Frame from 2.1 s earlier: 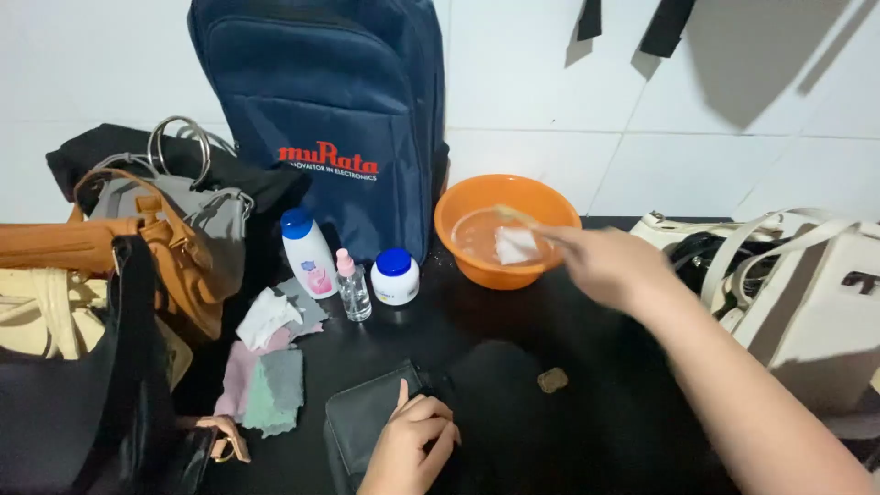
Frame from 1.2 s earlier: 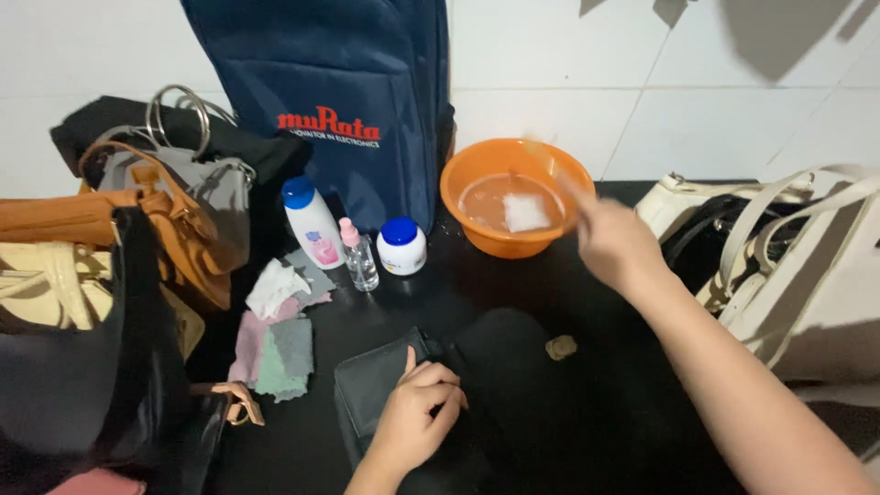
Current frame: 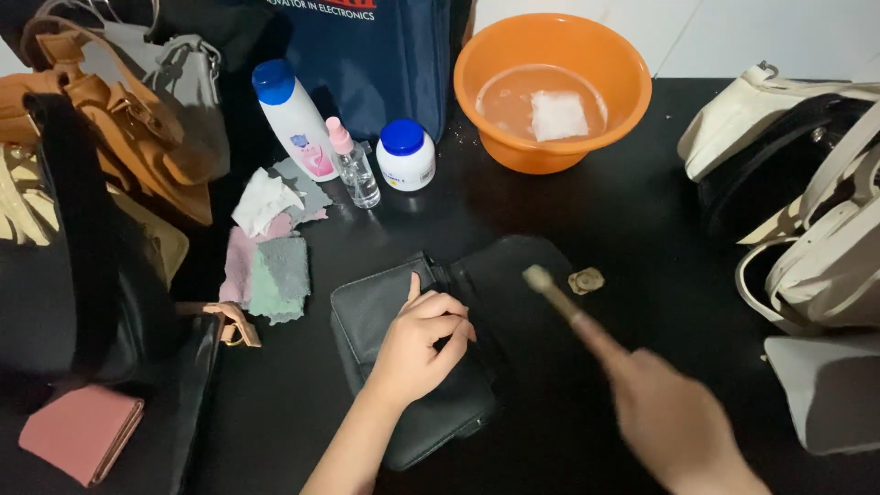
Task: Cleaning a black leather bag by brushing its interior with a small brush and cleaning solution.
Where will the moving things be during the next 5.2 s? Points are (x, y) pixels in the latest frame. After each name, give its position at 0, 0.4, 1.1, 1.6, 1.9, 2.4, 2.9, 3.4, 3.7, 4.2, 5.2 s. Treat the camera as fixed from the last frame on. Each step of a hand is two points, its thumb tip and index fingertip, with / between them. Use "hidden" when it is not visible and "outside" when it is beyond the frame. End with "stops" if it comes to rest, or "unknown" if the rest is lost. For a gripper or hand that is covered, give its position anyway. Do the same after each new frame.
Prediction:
small beige toothbrush: (571, 312) (542, 310) (530, 278) (579, 280) (593, 291) (583, 332) (565, 389) (591, 412) (585, 416) (581, 395) (587, 302)
right hand: (617, 379)/(582, 319) (596, 366)/(551, 316) (572, 333)/(533, 281) (617, 339)/(594, 288) (634, 353)/(609, 300) (637, 406)/(607, 345) (591, 405)/(602, 457) (637, 456)/(606, 432) outside/(599, 424) (621, 468)/(595, 417) (625, 363)/(599, 311)

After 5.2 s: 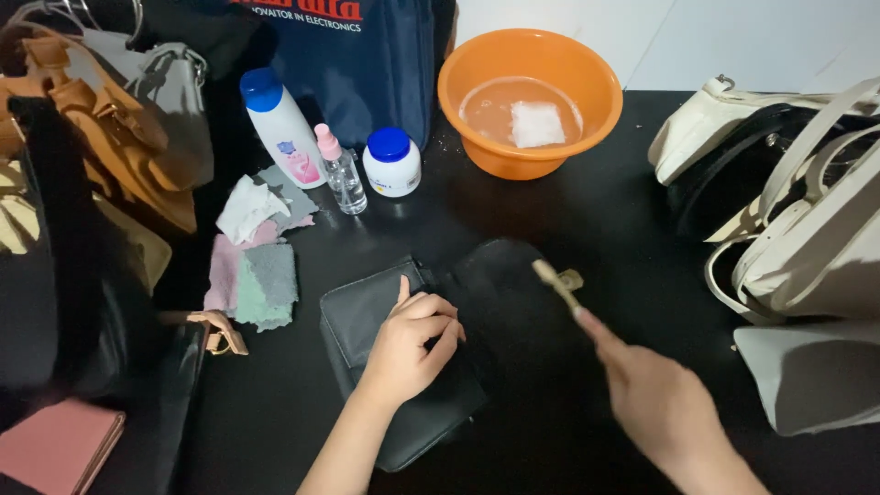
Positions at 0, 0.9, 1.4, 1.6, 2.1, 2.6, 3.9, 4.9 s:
small beige toothbrush: (571, 301) (561, 262) (491, 296) (466, 311) (465, 297) (477, 299) (495, 365) (530, 423)
right hand: (608, 358)/(583, 310) (594, 313)/(571, 269) (535, 348)/(500, 301) (511, 363)/(473, 313) (513, 350)/(468, 298) (531, 354)/(484, 305) (548, 428)/(509, 379) (583, 466)/(568, 452)

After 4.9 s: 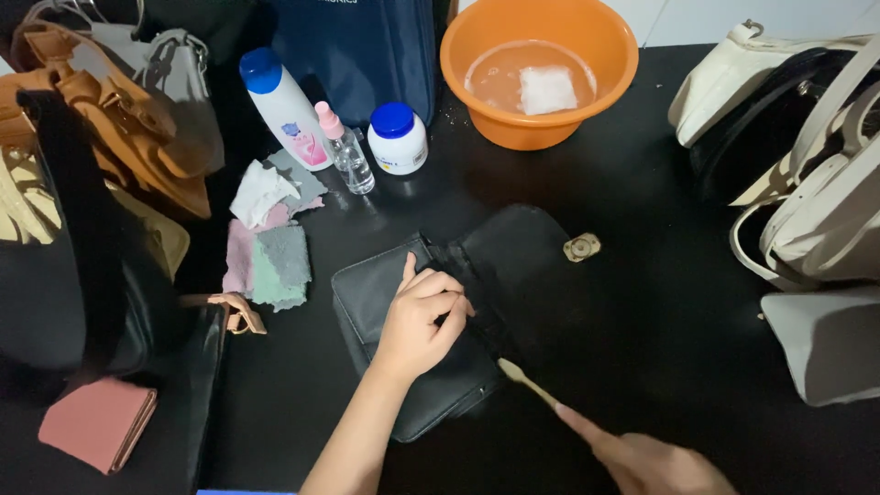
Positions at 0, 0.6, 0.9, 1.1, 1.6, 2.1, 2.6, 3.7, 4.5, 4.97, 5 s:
small beige toothbrush: (546, 396) (595, 386) (616, 374) (615, 383) (597, 387) (581, 357) (546, 350) (519, 266) (582, 271) (626, 310) (621, 309)
right hand: (599, 437)/(585, 424) (644, 452)/(623, 397) (643, 424)/(641, 404) (643, 435)/(635, 412) (629, 455)/(617, 398) (626, 414)/(604, 360) (600, 404)/(565, 346) (561, 314)/(531, 270) (625, 334)/(601, 312) (659, 385)/(634, 348) (657, 388)/(630, 346)

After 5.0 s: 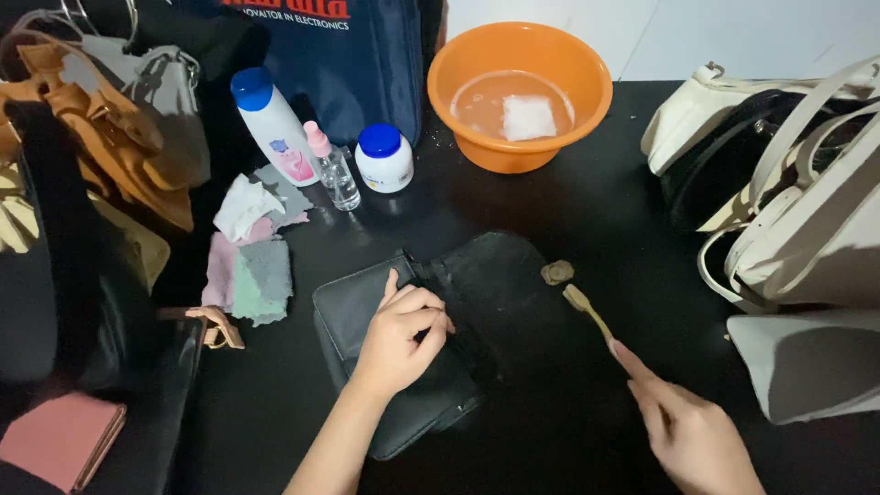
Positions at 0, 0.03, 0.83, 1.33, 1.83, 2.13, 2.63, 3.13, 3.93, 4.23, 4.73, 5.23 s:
small beige toothbrush: (604, 330) (599, 329) (567, 287) (517, 283) (493, 305) (517, 310) (540, 337) (586, 337) (607, 369) (598, 352) (564, 337) (551, 299)
right hand: (635, 404)/(611, 368) (633, 407)/(608, 366) (596, 351)/(569, 305) (555, 326)/(532, 288) (549, 340)/(514, 305) (573, 349)/(534, 316) (592, 387)/(556, 339) (625, 408)/(599, 360) (642, 433)/(619, 411) (625, 419)/(610, 364) (605, 398)/(588, 342) (596, 350)/(572, 304)

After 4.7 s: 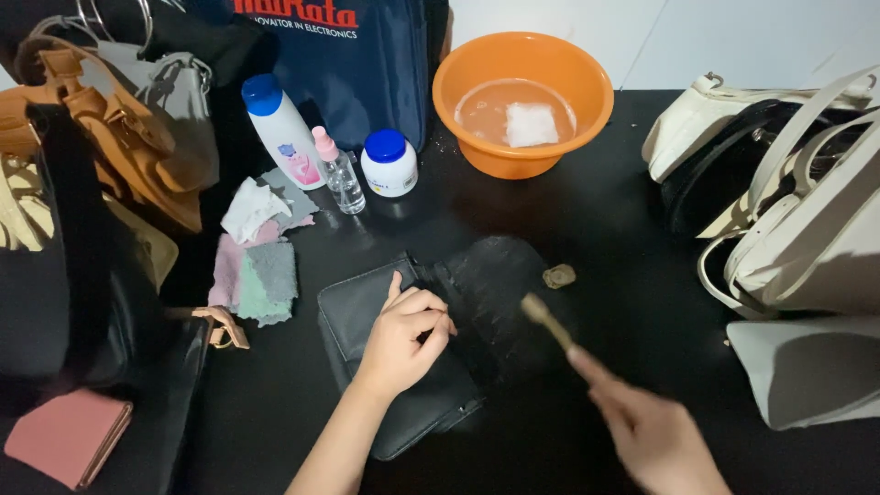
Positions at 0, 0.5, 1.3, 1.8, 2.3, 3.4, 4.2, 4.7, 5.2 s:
small beige toothbrush: (564, 340) (551, 302) (511, 279) (475, 297) (530, 278) (571, 326) (612, 363) (618, 385) (588, 356)
right hand: (605, 400)/(588, 344) (595, 352)/(572, 306) (547, 314)/(528, 275) (527, 330)/(490, 290) (567, 333)/(529, 283) (613, 389)/(579, 341) (645, 433)/(625, 431) (647, 448)/(621, 420) (619, 425)/(596, 367)

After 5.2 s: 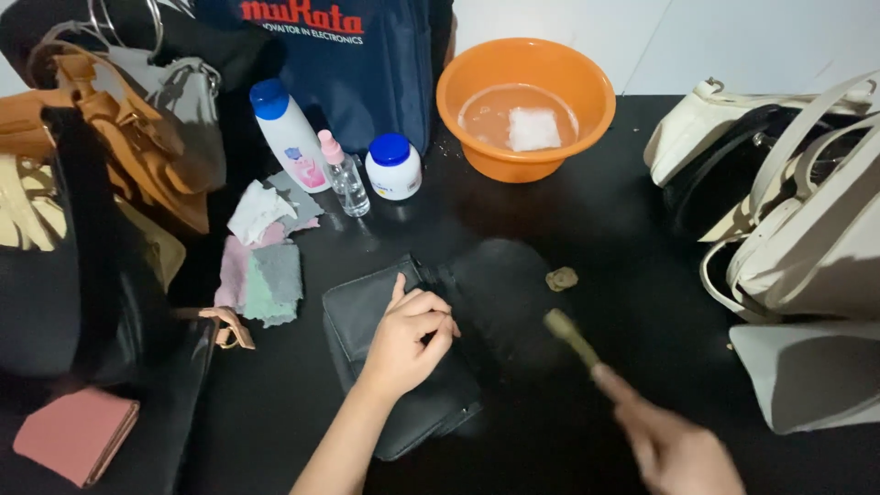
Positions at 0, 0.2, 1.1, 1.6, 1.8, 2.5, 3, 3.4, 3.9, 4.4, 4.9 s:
small beige toothbrush: (591, 360) (536, 379) (507, 281) (463, 318) (464, 315) (497, 373) (500, 387) (535, 399) (546, 370) (553, 355) (534, 375)
right hand: (623, 429)/(599, 371) (597, 427)/(561, 379) (541, 317)/(521, 283) (509, 374)/(474, 324) (509, 369)/(473, 320) (544, 428)/(509, 375) (545, 464)/(513, 396) (590, 449)/(555, 403) (581, 448)/(558, 371) (581, 401)/(565, 364) (577, 415)/(552, 373)

